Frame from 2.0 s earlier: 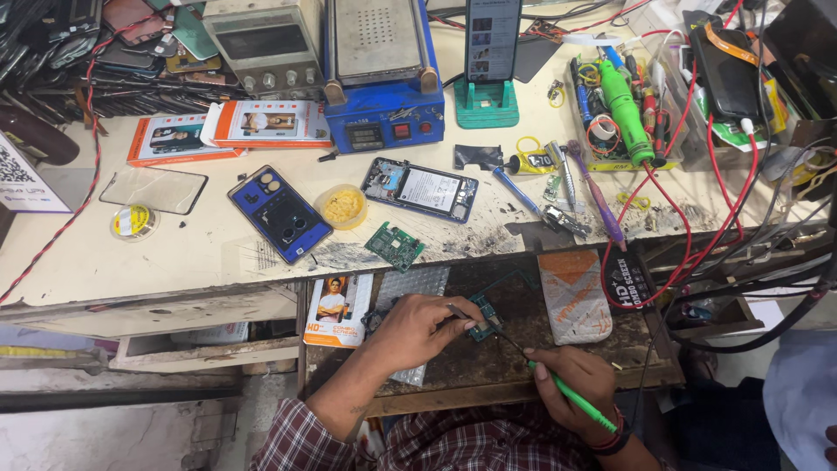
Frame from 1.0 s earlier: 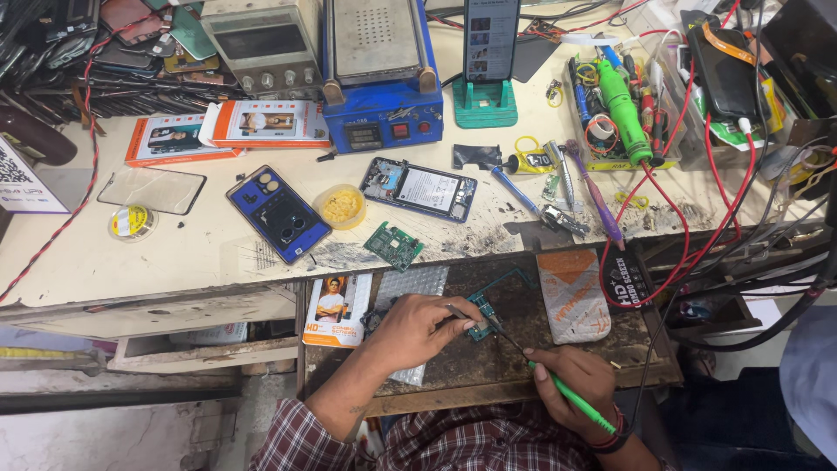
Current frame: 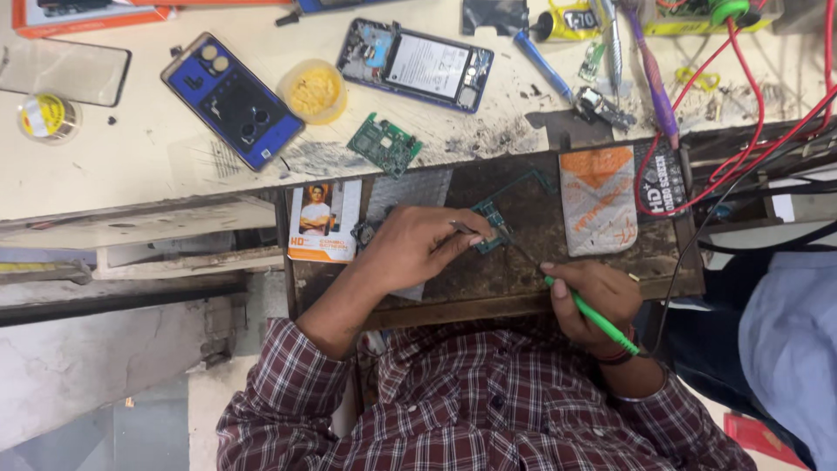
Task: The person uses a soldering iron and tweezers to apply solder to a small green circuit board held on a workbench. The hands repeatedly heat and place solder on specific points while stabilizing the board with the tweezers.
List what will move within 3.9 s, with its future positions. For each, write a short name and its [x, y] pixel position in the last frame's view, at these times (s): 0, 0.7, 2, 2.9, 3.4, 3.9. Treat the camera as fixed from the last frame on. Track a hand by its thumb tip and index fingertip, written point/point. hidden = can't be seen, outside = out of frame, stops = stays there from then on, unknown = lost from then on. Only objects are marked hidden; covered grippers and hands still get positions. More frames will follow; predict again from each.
green-handled soldering iron: [574, 301] [571, 293] [575, 292] [580, 290] [578, 285] [583, 280]
left hand: [477, 240]/[487, 231] [477, 237]/[487, 226] [480, 234]/[488, 223] [480, 235]/[489, 225] [480, 231]/[488, 223] [480, 224]/[489, 217]
right hand: [558, 276]/[550, 265] [551, 267]/[546, 256] [560, 267]/[553, 256] [566, 264]/[558, 253] [565, 261]/[556, 250] [569, 256]/[559, 245]

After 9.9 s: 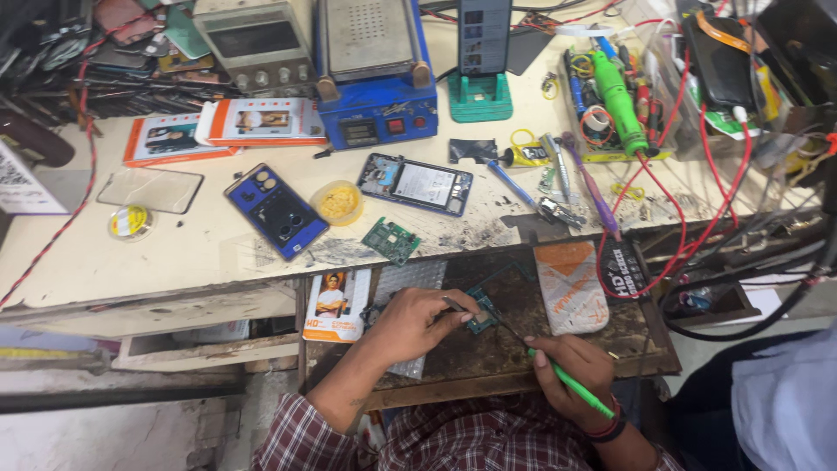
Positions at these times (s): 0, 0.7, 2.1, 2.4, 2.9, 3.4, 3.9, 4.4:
green-handled soldering iron: [553, 368] [545, 369] [550, 357] [546, 352] [542, 352] [544, 350] stops
right hand: [539, 349]/[532, 339] [532, 352]/[525, 341] [533, 336]/[528, 327] [529, 335]/[526, 322] [525, 336]/[521, 322] [527, 333]/[525, 320] stops

